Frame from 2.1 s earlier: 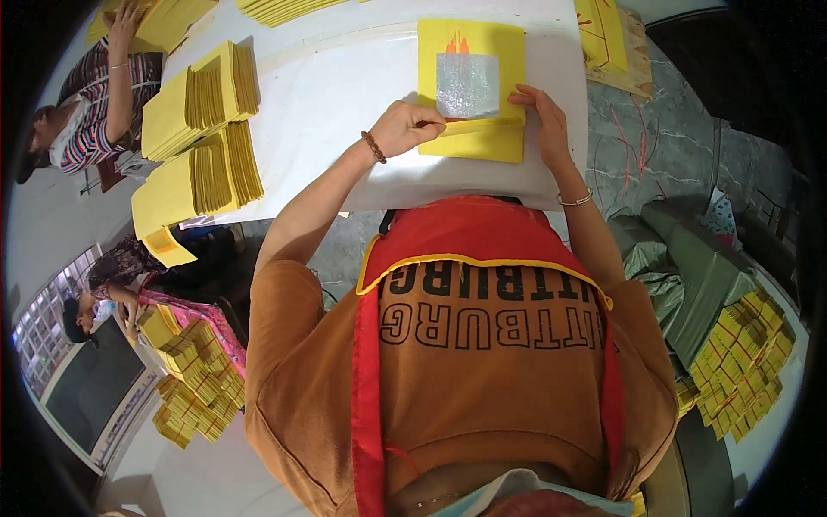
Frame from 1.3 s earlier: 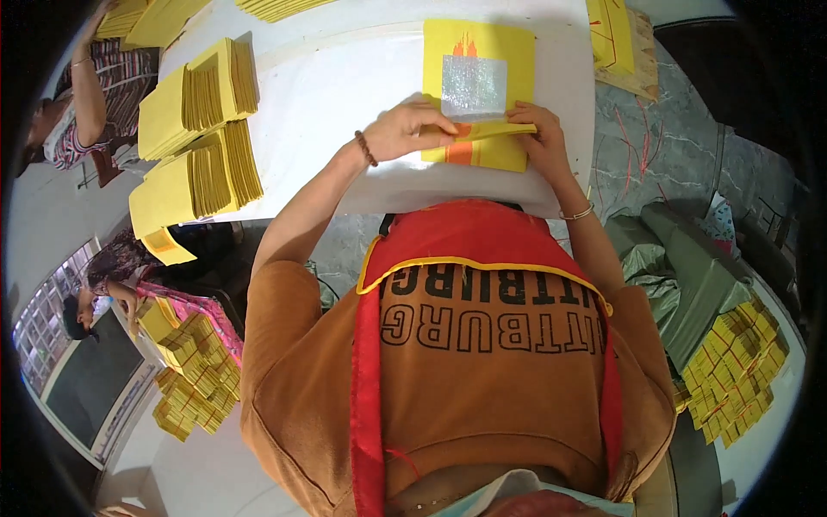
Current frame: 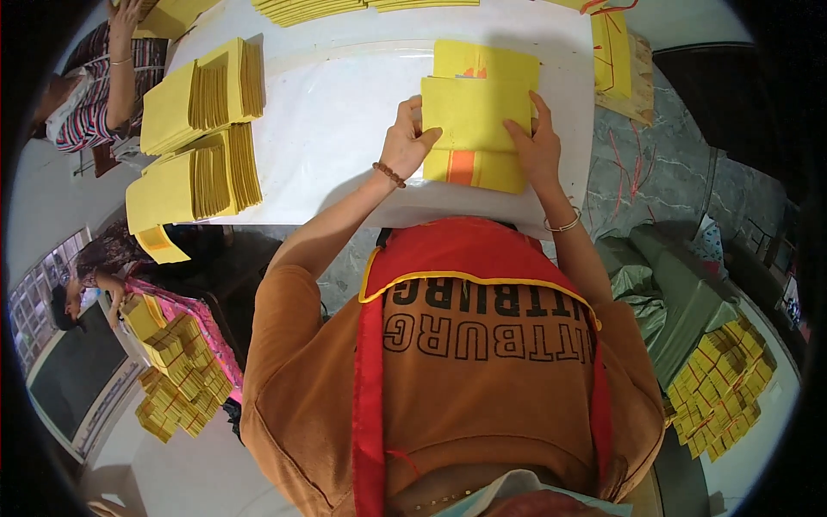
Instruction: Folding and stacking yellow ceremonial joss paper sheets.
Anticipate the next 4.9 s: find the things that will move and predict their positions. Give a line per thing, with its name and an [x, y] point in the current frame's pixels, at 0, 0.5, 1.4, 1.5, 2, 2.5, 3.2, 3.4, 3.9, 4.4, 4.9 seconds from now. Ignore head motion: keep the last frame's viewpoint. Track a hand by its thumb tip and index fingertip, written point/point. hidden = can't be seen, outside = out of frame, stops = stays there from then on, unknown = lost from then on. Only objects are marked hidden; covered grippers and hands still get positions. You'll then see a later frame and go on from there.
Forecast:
yellow joss paper sheets: [476, 114] [478, 111] [506, 90] [524, 42] outside outside outside stops
left hand: [438, 130]/[426, 106] [491, 169]/[502, 126] [469, 131]/[487, 105] [449, 97]/[474, 71] outside [414, 9]/outside [455, 180]/[473, 149] [449, 180]/[459, 158] [446, 159]/[447, 154] [443, 154]/[444, 152] [441, 149]/[443, 150]
right hand: [507, 124]/[532, 95] [507, 121]/[524, 97] [534, 142]/[542, 115] [534, 144]/[542, 115] [525, 149]/[526, 122] [526, 147]/[525, 124] [499, 156]/[499, 139] [520, 139]/[510, 135] [529, 131]/[511, 132] [531, 131]/[512, 133] [535, 136]/[511, 135]

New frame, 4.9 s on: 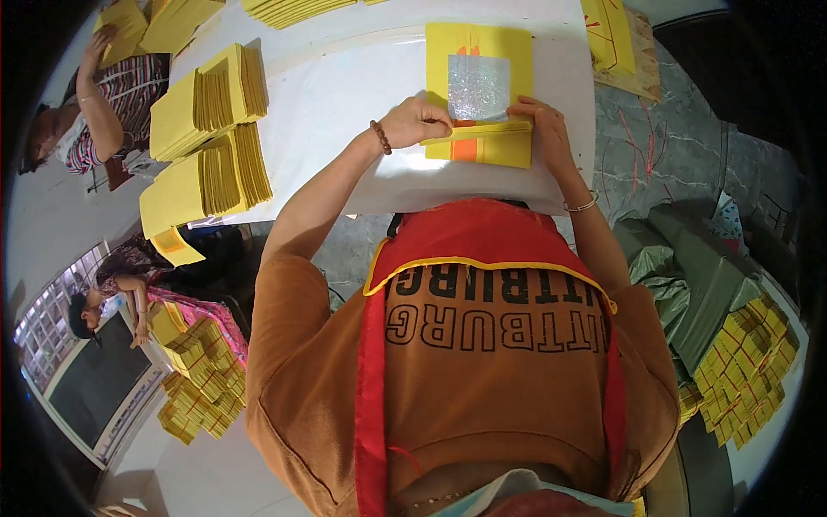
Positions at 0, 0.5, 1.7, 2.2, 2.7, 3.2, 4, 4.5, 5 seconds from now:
yellow joss paper sheets: [478, 88] [480, 87] [480, 91] [478, 90] [477, 90] [478, 88] outside outside outside
left hand: [444, 130]/[447, 132] [450, 149]/[458, 127] [437, 95]/[430, 99] [434, 90]/[425, 91] [489, 116]/[490, 79] [486, 132]/[495, 93] outside outside [420, 26]/outside
right hand: [537, 109]/[513, 111] [511, 131]/[508, 116] [512, 103]/[536, 71] [510, 99]/[532, 72] [510, 104]/[529, 79] [490, 156]/[498, 118] [525, 131]/[533, 101] [528, 132]/[531, 108] [510, 136]/[516, 110]

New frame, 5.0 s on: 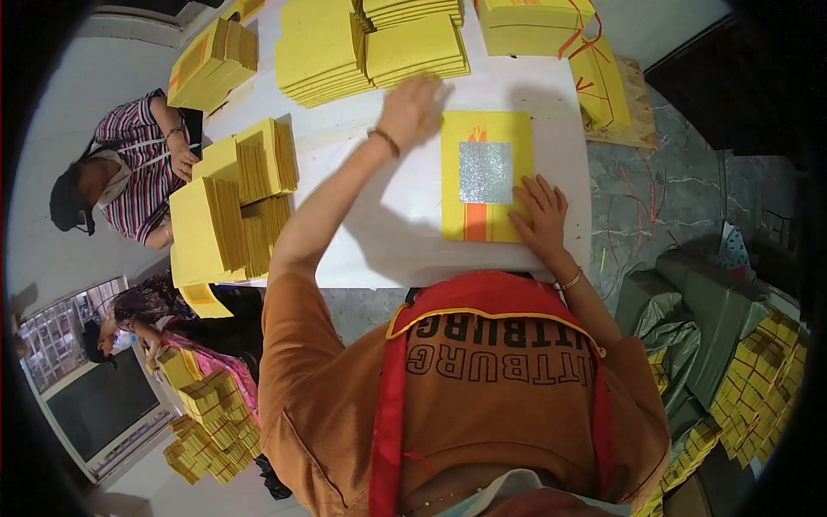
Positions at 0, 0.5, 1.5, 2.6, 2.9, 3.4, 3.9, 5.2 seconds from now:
yellow joss paper sheets: [486, 174] [485, 173] [485, 172] [486, 166] [485, 168] [485, 156] stops
left hand: [433, 114]/[446, 84] [458, 234]/[465, 216] [450, 209]/[452, 208] [441, 197]/[458, 174] [443, 201]/[451, 189] [450, 167]/[445, 170] [476, 158]/[474, 132] [472, 190]/[488, 161]
right hand: [514, 214]/[519, 189] [524, 194]/[523, 182] [532, 186]/[523, 182] [527, 198]/[525, 187] [526, 208]/[523, 202] [519, 168]/[532, 147] [518, 169]/[526, 154] [529, 190]/[526, 171]

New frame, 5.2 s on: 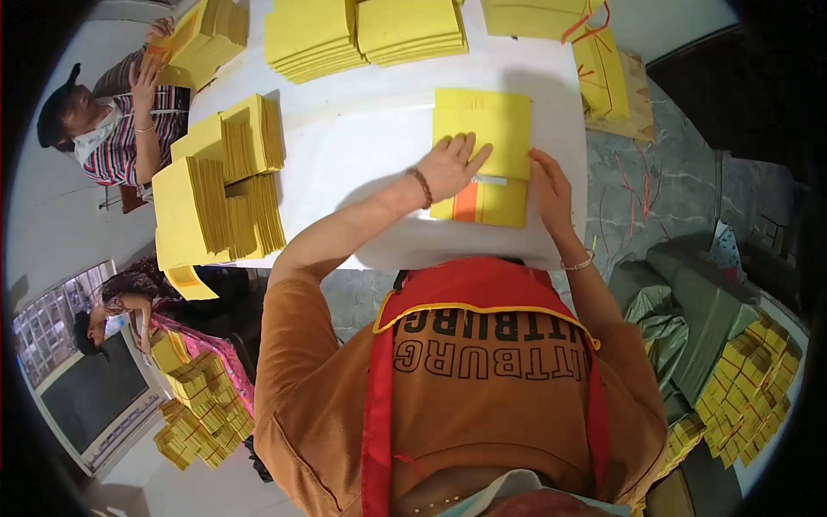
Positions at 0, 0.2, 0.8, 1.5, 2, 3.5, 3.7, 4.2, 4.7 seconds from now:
yellow joss paper sheets: [482, 137] [485, 129] [419, 9] [424, 8] [417, 39] stops
yellow joss paper sheets: hidden hidden [480, 154] [480, 154] [482, 149] [483, 143] [484, 142] [486, 123] [484, 120]
left hand: [466, 170]/[485, 142] [464, 157]/[485, 132] [396, 36]/[411, 17] [406, 60]/[414, 21] [450, 216]/[465, 186] [439, 195]/[455, 154] [453, 161]/[455, 154] [452, 128]/[447, 129] [450, 116]/[439, 122]
right hand: [526, 174]/[523, 154] [549, 168]/[551, 150] [535, 175]/[536, 162] [515, 182]/[524, 162] [516, 182]/[515, 172] [519, 181]/[522, 169] [518, 175]/[522, 163] [516, 136]/[531, 122] [514, 130]/[524, 115]

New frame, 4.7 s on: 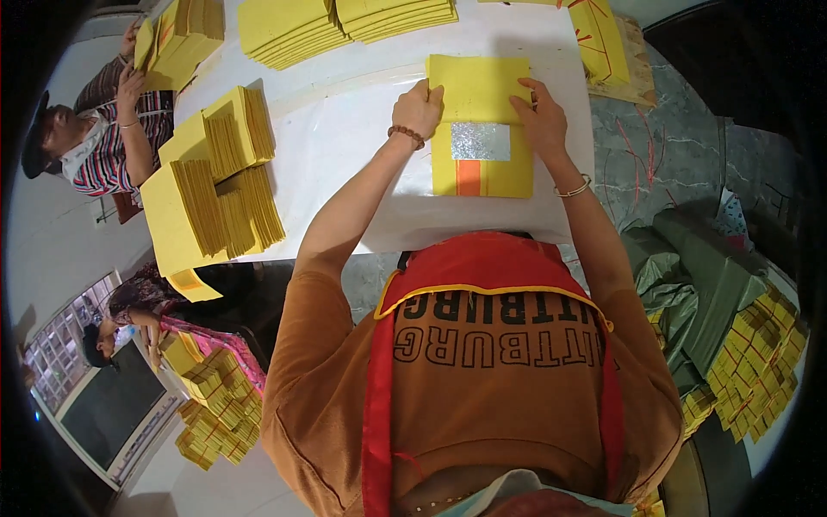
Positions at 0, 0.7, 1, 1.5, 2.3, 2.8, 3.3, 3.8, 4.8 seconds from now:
yellow joss paper sheets: [479, 89] [477, 92] [478, 92] [477, 92] [478, 90] [479, 91] [479, 60] outside [394, 18]
left hand: [443, 87]/[432, 95] [498, 115]/[491, 76] [496, 115]/[493, 77] [492, 117]/[495, 84] [483, 128]/[489, 92] [470, 119]/[483, 94] [438, 82]/[457, 55] outside [398, 59]/[410, 18]
right hand: [512, 99]/[521, 82] [512, 99]/[520, 85] [491, 134]/[495, 106] [490, 147]/[498, 112] [493, 145]/[518, 108] [495, 145]/[518, 110] [499, 147]/[513, 114] [498, 149]/[505, 122] [501, 147]/[506, 120]

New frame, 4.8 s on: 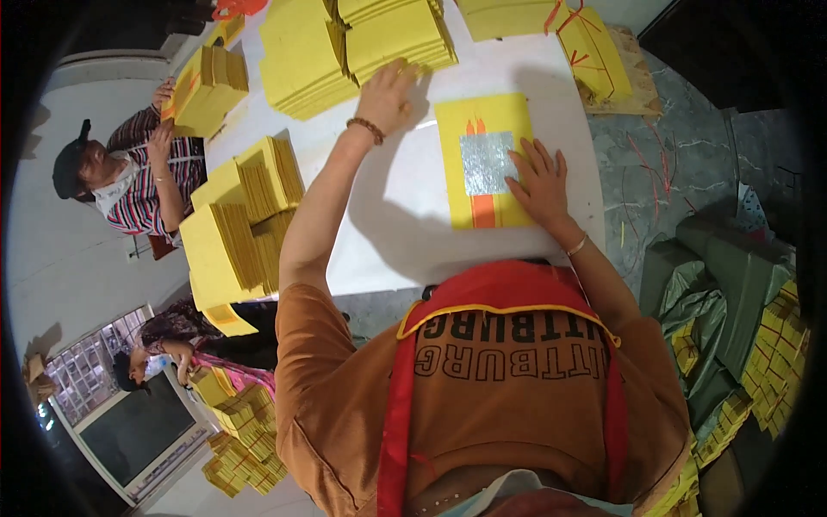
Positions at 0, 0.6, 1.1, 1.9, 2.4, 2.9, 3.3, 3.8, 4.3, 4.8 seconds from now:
yellow joss paper sheets: [487, 162] [488, 156] [487, 152] [490, 146] [488, 138] stops
left hand: [408, 104]/[413, 65] [468, 212]/[469, 199] [456, 190]/[455, 190] [450, 182]/[463, 165] [456, 160]/[449, 162] [453, 148]/[442, 151] [447, 144]/[437, 136] [508, 168]/[503, 134] [504, 168]/[503, 134] [507, 180]/[507, 142]
right hand: [511, 178]/[513, 151] [522, 172]/[519, 158] [536, 160]/[522, 151] [531, 171]/[529, 157] [524, 156]/[528, 139] [521, 148]/[527, 124] [522, 148]/[530, 125] [519, 155]/[526, 132] [496, 196]/[503, 160] [507, 194]/[515, 156]

